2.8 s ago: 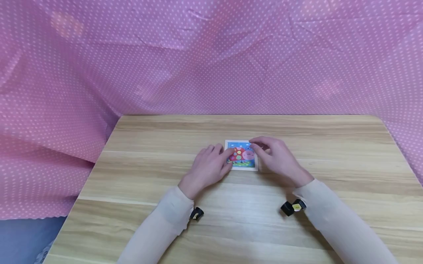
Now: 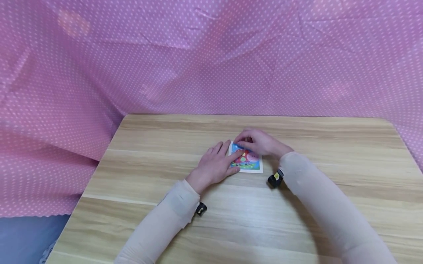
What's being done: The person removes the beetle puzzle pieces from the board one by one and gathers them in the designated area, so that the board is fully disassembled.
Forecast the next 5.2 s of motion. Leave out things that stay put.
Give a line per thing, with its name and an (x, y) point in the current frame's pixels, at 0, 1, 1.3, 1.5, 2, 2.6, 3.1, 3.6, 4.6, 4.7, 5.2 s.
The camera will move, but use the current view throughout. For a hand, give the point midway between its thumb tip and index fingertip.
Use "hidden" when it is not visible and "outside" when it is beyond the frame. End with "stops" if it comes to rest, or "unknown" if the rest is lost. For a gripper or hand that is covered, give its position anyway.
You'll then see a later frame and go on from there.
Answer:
blue corner puzzle piece with red and yellow tip: (236, 147) (235, 146) (235, 147) (235, 147) (235, 146) (237, 145) (237, 146) (237, 145) (250, 140) (252, 139) (262, 138)
right hand: (234, 144) (233, 144) (232, 144) (232, 145) (231, 143) (234, 141) (234, 142) (234, 142) (249, 136) (250, 136) (259, 133)

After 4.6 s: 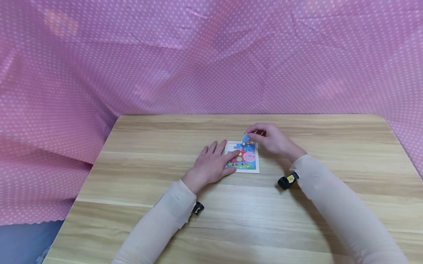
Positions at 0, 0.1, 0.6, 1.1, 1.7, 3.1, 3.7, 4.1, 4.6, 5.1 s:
blue corner puzzle piece with red and yellow tip: (246, 139) (247, 138) (257, 137) (263, 135) stops
right hand: (244, 136) (246, 136) (255, 133) (259, 131) (258, 130) (261, 133) (259, 136) (256, 137) (247, 138) (240, 139)

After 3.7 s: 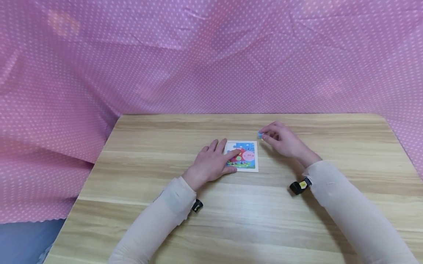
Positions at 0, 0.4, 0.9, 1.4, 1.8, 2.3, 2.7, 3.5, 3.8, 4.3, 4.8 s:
right hand: (258, 136) (255, 137) (247, 137) (240, 138) (236, 141) (235, 144) (233, 146) (233, 145) (233, 144) stops

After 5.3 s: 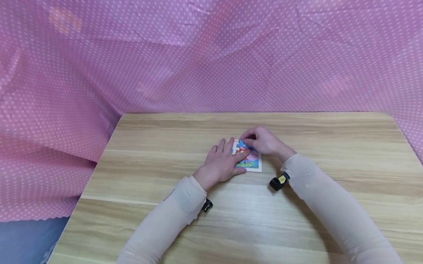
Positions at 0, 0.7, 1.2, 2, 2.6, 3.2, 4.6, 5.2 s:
blue edge puzzle piece: (242, 144) (242, 144) (243, 141) (262, 136) (274, 135) (278, 133) stops
right hand: (239, 141) (239, 141) (240, 138) (259, 132) (272, 131) (276, 129) (274, 131) (269, 132)

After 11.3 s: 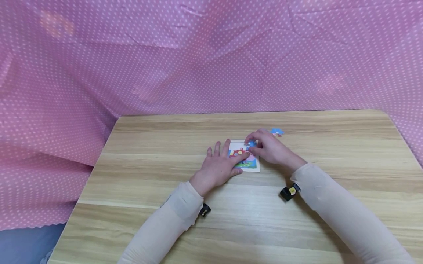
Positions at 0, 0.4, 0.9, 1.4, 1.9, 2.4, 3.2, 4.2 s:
blue corner puzzle piece: (252, 144) (251, 144) (254, 141) (266, 140) (279, 136) (288, 135) (291, 133) (291, 132)
right hand: (244, 146) (246, 144) (249, 140) (261, 137) (274, 133) (282, 131) stops

